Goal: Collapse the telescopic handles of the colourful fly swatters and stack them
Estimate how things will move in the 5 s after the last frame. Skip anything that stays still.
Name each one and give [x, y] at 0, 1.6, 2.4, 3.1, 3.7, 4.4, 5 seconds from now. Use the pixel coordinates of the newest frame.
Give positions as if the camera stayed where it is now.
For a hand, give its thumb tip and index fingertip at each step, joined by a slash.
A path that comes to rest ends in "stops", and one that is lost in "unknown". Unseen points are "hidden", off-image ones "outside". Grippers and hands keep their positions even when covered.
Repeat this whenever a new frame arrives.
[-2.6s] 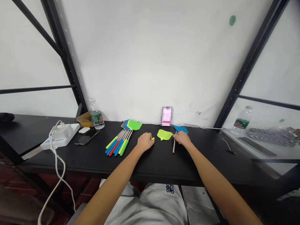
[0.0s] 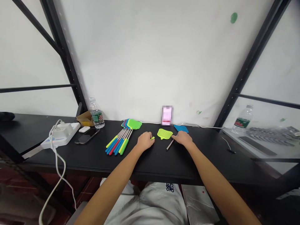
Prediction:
metal telescopic rod: [172, 142] [179, 145] [175, 140] [168, 132] [169, 132] [166, 133] [164, 134]
left hand: [153, 139]/[151, 139] [153, 139]/[151, 140] [155, 137]/[153, 139] [157, 138]/[157, 140] [158, 138]/[159, 140] stops
right hand: [173, 136]/[177, 138] [175, 139]/[178, 139] [175, 127]/[177, 133] [178, 124]/[177, 128] [178, 124]/[177, 128] [173, 125]/[171, 130] [169, 127]/[170, 133]

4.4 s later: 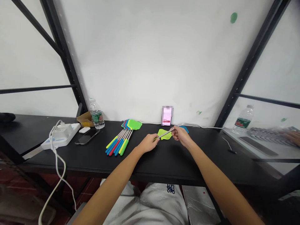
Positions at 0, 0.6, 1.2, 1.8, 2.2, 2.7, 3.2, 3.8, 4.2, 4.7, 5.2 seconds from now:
yellow-green fly swatter head: [165, 134] [165, 134] [165, 134] [165, 134] [164, 134] [164, 135] [164, 139] [163, 144] [163, 145] [163, 144] [172, 129]
metal telescopic rod: [166, 134] [164, 134] [163, 135] [162, 131] [161, 130] stops
right hand: [173, 125]/[171, 130] [169, 127]/[170, 133] [166, 129]/[165, 136] [171, 130]/[173, 133] [165, 134]/[169, 131] [164, 138]/[169, 132] [166, 144]/[167, 134] [168, 150]/[168, 140] [167, 150]/[168, 141] [166, 150]/[169, 142] [173, 129]/[172, 128]

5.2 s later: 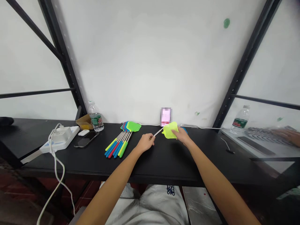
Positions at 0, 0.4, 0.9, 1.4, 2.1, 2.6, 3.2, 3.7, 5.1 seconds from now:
yellow-green fly swatter head: [171, 131] [175, 128] [175, 127] [175, 128] [178, 129] [178, 126] stops
metal telescopic rod: [158, 132] [160, 133] [160, 134] [160, 134] [164, 136] stops
right hand: [172, 130]/[170, 129] [176, 127]/[175, 128] [176, 127]/[176, 128] [176, 127]/[176, 129] [178, 126]/[180, 126] [181, 123]/[182, 124] [170, 126]/[171, 133] [170, 127]/[172, 135] [168, 127]/[169, 135]

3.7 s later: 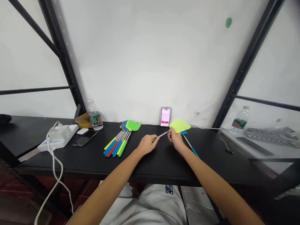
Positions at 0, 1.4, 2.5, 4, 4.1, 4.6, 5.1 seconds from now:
yellow-green fly swatter head: [180, 126] [178, 124] [184, 123] [190, 121] [190, 121] [193, 120] [190, 121]
right hand: [169, 127]/[171, 135] [168, 127]/[169, 135] [171, 126]/[177, 130] [170, 126]/[172, 133] [170, 126]/[171, 133] [173, 125]/[175, 132] [170, 126]/[172, 133]

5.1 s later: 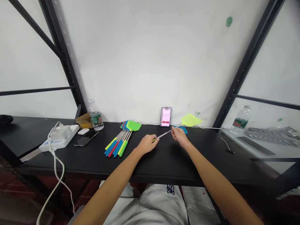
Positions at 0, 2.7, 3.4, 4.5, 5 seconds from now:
yellow-green fly swatter head: [191, 121] [181, 127] [182, 123] [181, 123] [184, 122]

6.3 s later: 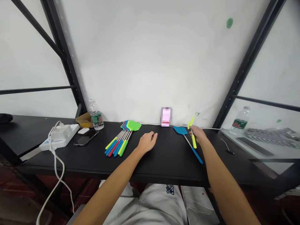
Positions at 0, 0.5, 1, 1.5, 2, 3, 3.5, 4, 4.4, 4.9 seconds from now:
yellow-green fly swatter head: [192, 121] [186, 127] [186, 127] [186, 129] [185, 130] [182, 130] stops
metal telescopic rod: [192, 132] [190, 135] [190, 138] [193, 140] [192, 141] [191, 142] [190, 142] [189, 142] stops
yellow-green handle grip: [194, 142] [196, 145] [195, 150] [199, 150] [199, 152] [197, 150] [195, 148] [194, 148] stops
right hand: [189, 127]/[189, 129] [186, 132]/[189, 135] [187, 135]/[189, 136] [191, 137]/[190, 136] [190, 139]/[191, 138] [185, 138]/[188, 138] [185, 138]/[189, 136] [185, 138]/[188, 136] [184, 138]/[187, 137] [183, 137]/[186, 136]

